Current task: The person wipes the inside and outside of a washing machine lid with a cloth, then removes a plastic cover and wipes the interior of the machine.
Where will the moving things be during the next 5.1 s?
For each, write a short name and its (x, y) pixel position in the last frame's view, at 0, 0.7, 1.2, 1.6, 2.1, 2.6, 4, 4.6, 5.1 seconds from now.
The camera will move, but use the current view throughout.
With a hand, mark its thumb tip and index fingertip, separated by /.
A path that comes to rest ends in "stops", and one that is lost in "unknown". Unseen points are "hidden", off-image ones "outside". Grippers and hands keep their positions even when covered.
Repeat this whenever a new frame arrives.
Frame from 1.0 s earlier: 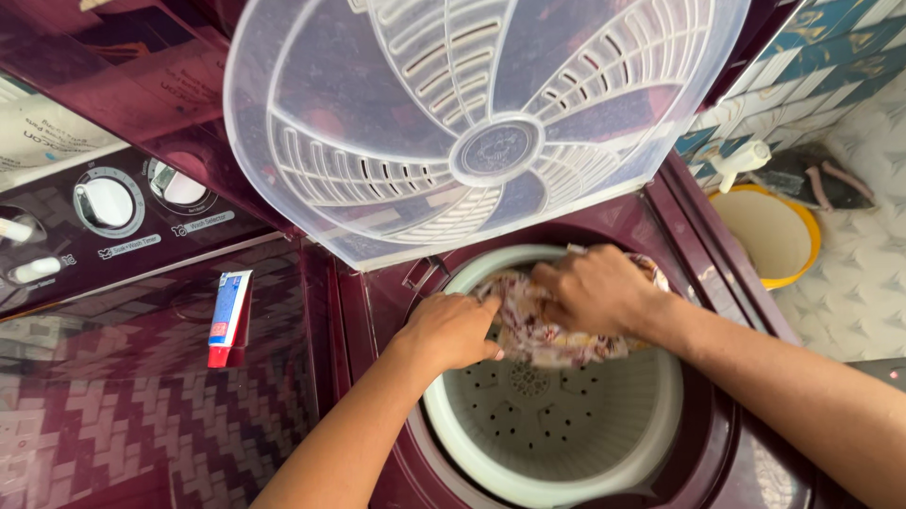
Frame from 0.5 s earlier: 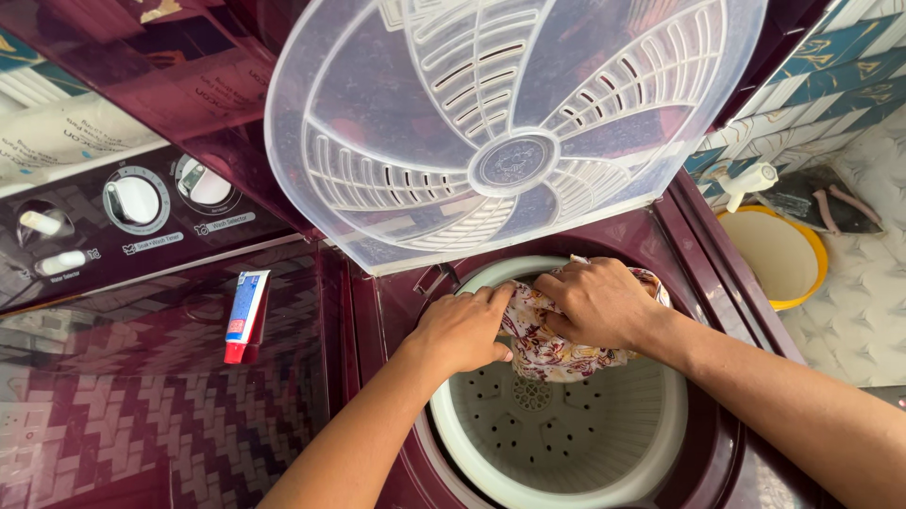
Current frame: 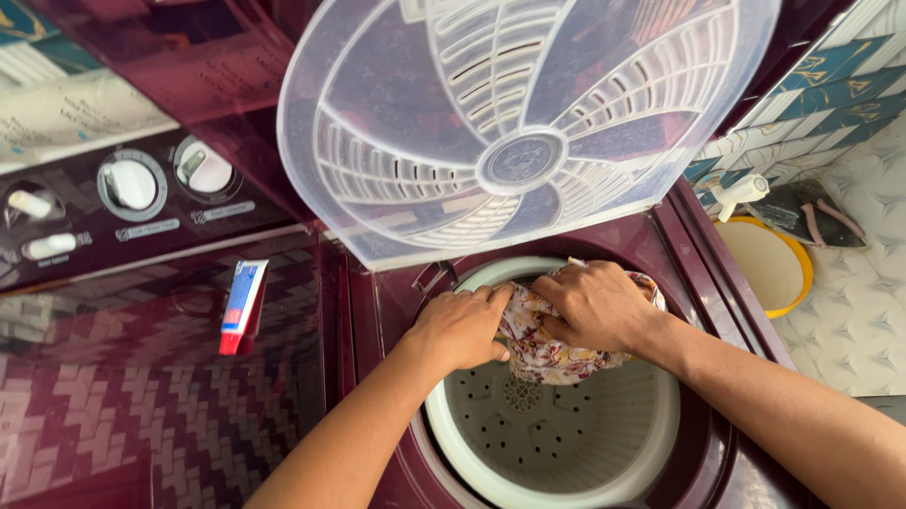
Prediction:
floral patterned cloth: (569, 328) (531, 327) (625, 201) outside (594, 55) (404, 169) (662, 103) (497, 312) (507, 232)
left hand: (505, 360)/(503, 282) (543, 272)/(518, 255) (519, 246)/(498, 205) (510, 257)/(503, 219) (473, 217)/(465, 198) (305, 202)/(266, 135) (459, 207)/(486, 158) (431, 205)/(456, 162) (456, 223)/(450, 165)
right hand: (550, 321)/(545, 291) (547, 321)/(555, 245) (651, 225)/(708, 156) (558, 115)/(583, 66) (585, 147)/(611, 106) (414, 252)/(398, 242) (720, 169)/(737, 151) (517, 337)/(498, 329) (527, 208)/(507, 172)

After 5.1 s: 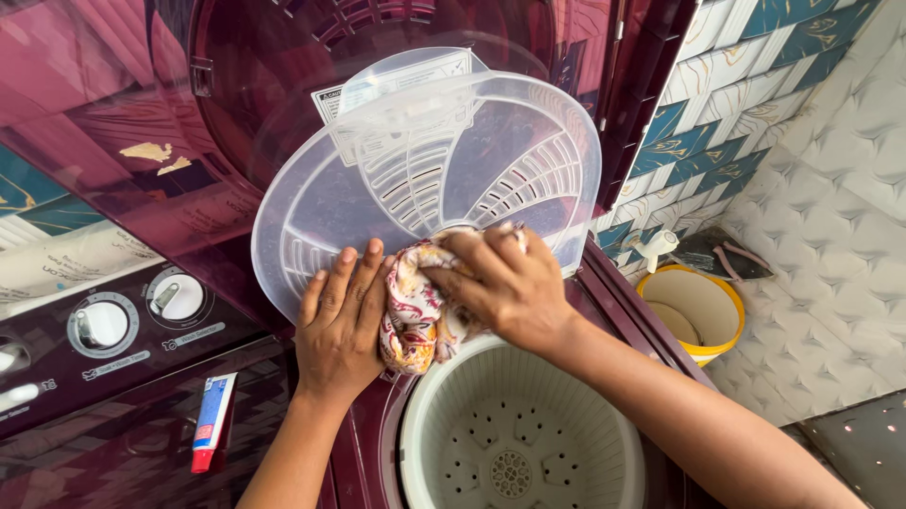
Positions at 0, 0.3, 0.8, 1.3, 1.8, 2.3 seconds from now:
floral patterned cloth: (436, 300) (456, 275) (434, 299) (605, 330) (605, 325) (625, 351)
left hand: (401, 302)/(387, 258) (380, 300)/(399, 259) (389, 297)/(403, 262) (378, 297)/(401, 261) stops
right hand: (447, 279)/(425, 256) (485, 256)/(474, 234) (459, 312)/(439, 291) (654, 350)/(648, 331) (608, 346)/(613, 274) (634, 383)/(642, 324)

